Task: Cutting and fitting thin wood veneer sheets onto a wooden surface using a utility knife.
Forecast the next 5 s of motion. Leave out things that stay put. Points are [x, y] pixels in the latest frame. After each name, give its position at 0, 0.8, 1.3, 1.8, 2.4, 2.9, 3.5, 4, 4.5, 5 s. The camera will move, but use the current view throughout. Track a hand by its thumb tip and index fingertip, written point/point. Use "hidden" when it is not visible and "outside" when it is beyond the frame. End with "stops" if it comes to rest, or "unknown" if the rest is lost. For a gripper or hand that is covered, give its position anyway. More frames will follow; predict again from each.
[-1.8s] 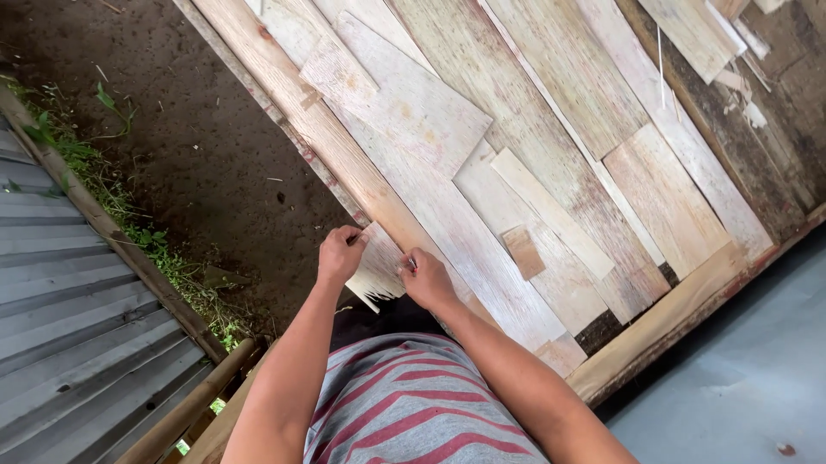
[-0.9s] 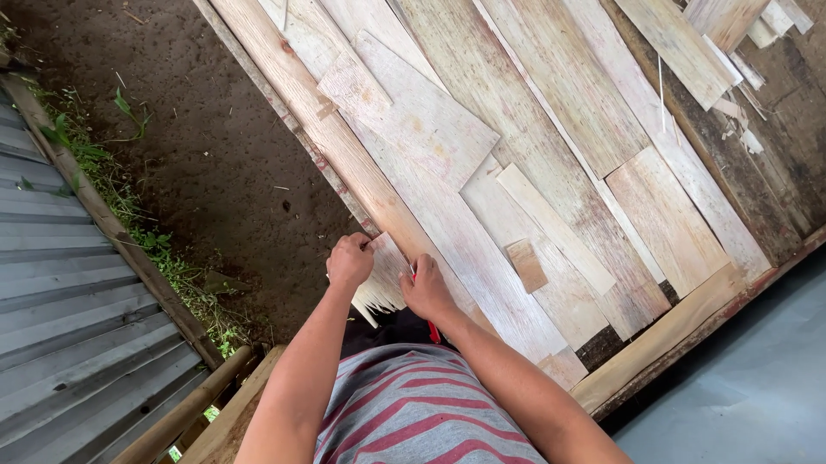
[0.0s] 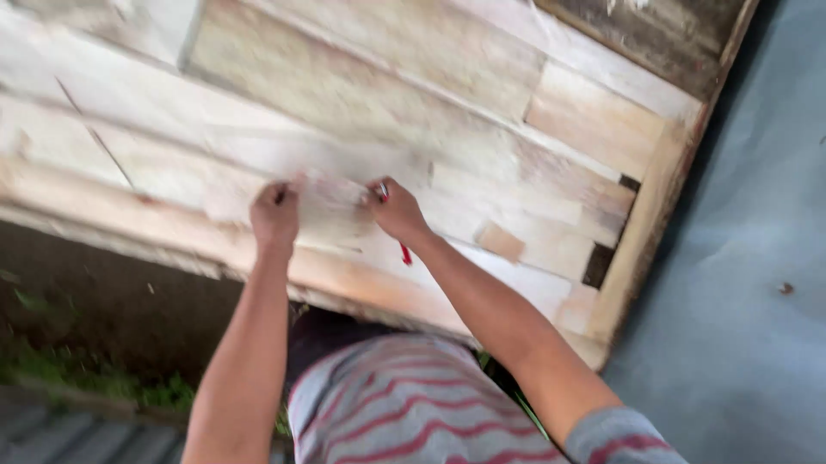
red utility knife: [398, 232] [174, 39] [201, 40] [438, 158] [639, 255] [644, 241] [652, 234] [649, 236] [595, 247] [518, 280]
veneer piece with frayed edge: [346, 165] [248, 139] stops
small pale veneer patch: [329, 191] outside outside [423, 108] [628, 208] [631, 200] [633, 196] [629, 197] [570, 204] [477, 257]
left hand: [292, 189]/[292, 186] outside outside [399, 120]/[402, 121] [606, 210]/[604, 203] [617, 203]/[613, 198] [619, 199]/[614, 193] [609, 202]/[612, 186] [560, 192]/[557, 185] [459, 248]/[452, 244]
right hand: [366, 194]/[369, 189] outside outside [441, 123]/[446, 104] [644, 219]/[650, 216] [645, 208]/[644, 207] [650, 203]/[650, 202] [643, 208]/[646, 202] [576, 224]/[583, 219] [498, 260]/[497, 256]

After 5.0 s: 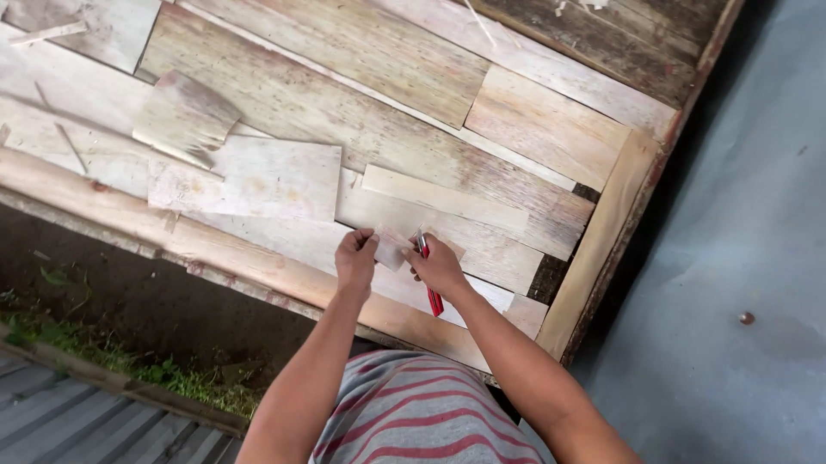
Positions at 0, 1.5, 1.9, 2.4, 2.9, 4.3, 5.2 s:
red utility knife: [429, 275] [618, 232] [625, 234] [658, 228] [652, 220] hidden [333, 317]
small pale veneer patch: [391, 249] [588, 203] [592, 201] [584, 195] [579, 194] [579, 198] [317, 315]
left hand: [376, 238]/[372, 235] [570, 207]/[568, 197] [571, 206]/[570, 197] [574, 204]/[572, 196] [575, 202]/[572, 197] [560, 205]/[560, 203] [310, 320]/[310, 317]
right hand: [405, 252]/[411, 248] [605, 203]/[612, 200] [623, 193]/[618, 191] [598, 199]/[598, 203] [593, 196]/[591, 199] [582, 210]/[584, 213] [327, 325]/[342, 317]

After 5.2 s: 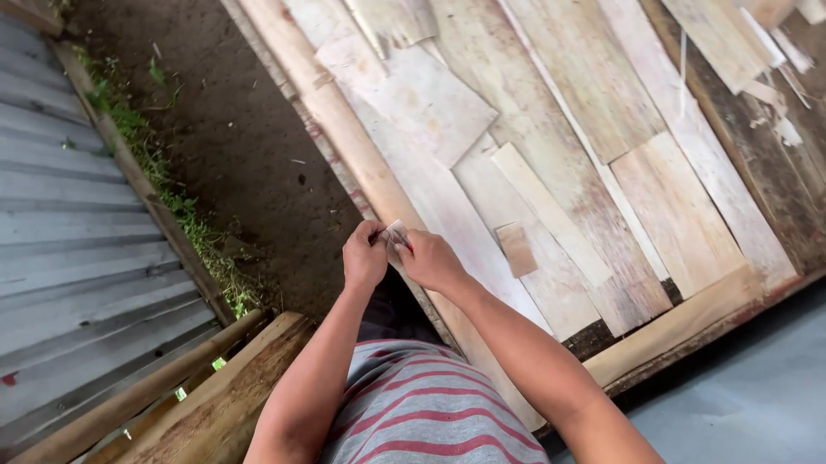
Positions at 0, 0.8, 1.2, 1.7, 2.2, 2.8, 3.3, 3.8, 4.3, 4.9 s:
red utility knife: [405, 245] [476, 257] [535, 287] [632, 341] [651, 336] [660, 334] [670, 337] [645, 337] stops
small pale veneer patch: [394, 235] [472, 221] [537, 253] [650, 303] [671, 295] [670, 293] [675, 295] [669, 294] stops
small whitish rectangular veneer strip: hidden [403, 216] [442, 190] stops
left hand: [385, 235]/[385, 232] [395, 198]/[394, 193] [514, 235]/[520, 217] [630, 289]/[645, 280] [658, 288]/[677, 279] [658, 289]/[673, 284] [660, 290]/[671, 288] [658, 291]/[667, 289] [659, 291]/[668, 289] [655, 291]/[662, 288]
right hand: [398, 247]/[411, 251] [478, 215]/[479, 221] [545, 248]/[552, 248] [659, 317]/[659, 318] [676, 311]/[675, 314] [675, 306]/[674, 313] [692, 308]/[684, 315] [677, 303]/[664, 314] [686, 302]/[662, 312] [684, 306]/[662, 315]

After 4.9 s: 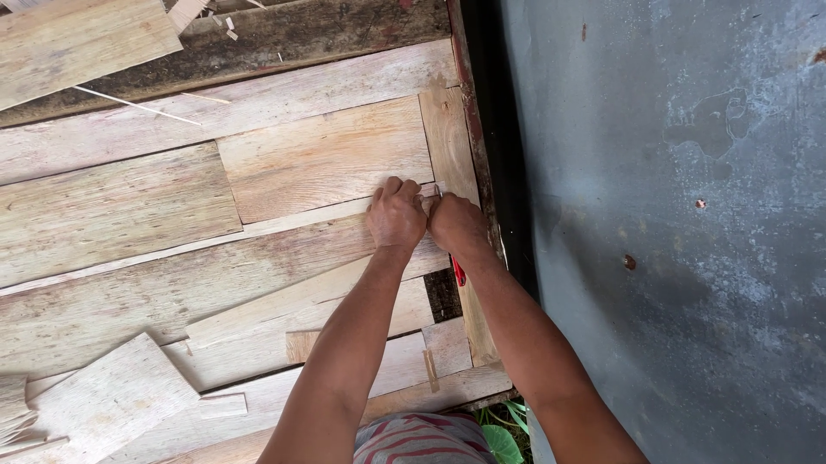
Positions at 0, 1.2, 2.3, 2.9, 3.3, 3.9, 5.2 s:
red utility knife: [454, 260] [458, 251] [291, 425] outside hidden hidden hidden
small pale veneer patch: [427, 191] [418, 221] [244, 427] outside outside stops
left hand: [418, 200]/[417, 193] [412, 238]/[404, 228] [239, 433]/[244, 421] outside outside outside outside
right hand: [436, 198]/[443, 214] [441, 204]/[444, 218] [249, 428]/[263, 422] outside/[282, 461] outside/[281, 459] outside/[282, 458] [278, 462]/[283, 451]

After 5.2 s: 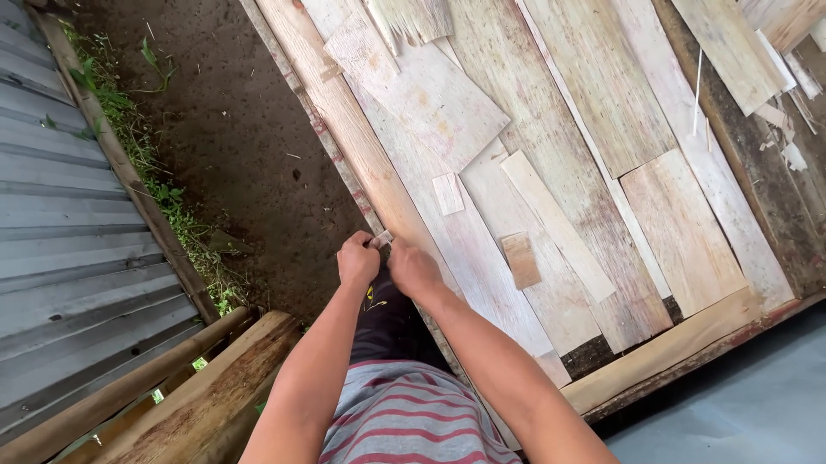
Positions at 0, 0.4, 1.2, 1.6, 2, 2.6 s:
red utility knife: hidden hidden hidden [390, 247] [398, 252] [489, 257]
small pale veneer patch: [381, 240] [380, 238] [381, 237] [380, 236] [380, 234] [470, 229]
left hand: [378, 240]/[377, 243] [378, 239]/[376, 243] [376, 240]/[377, 244] [376, 239]/[376, 241] [375, 243]/[376, 243] [465, 228]/[466, 230]
right hand: [392, 255]/[398, 255] [393, 253]/[397, 254] [390, 257]/[397, 255] [395, 263]/[401, 262] [400, 273]/[409, 272] [485, 228]/[479, 236]

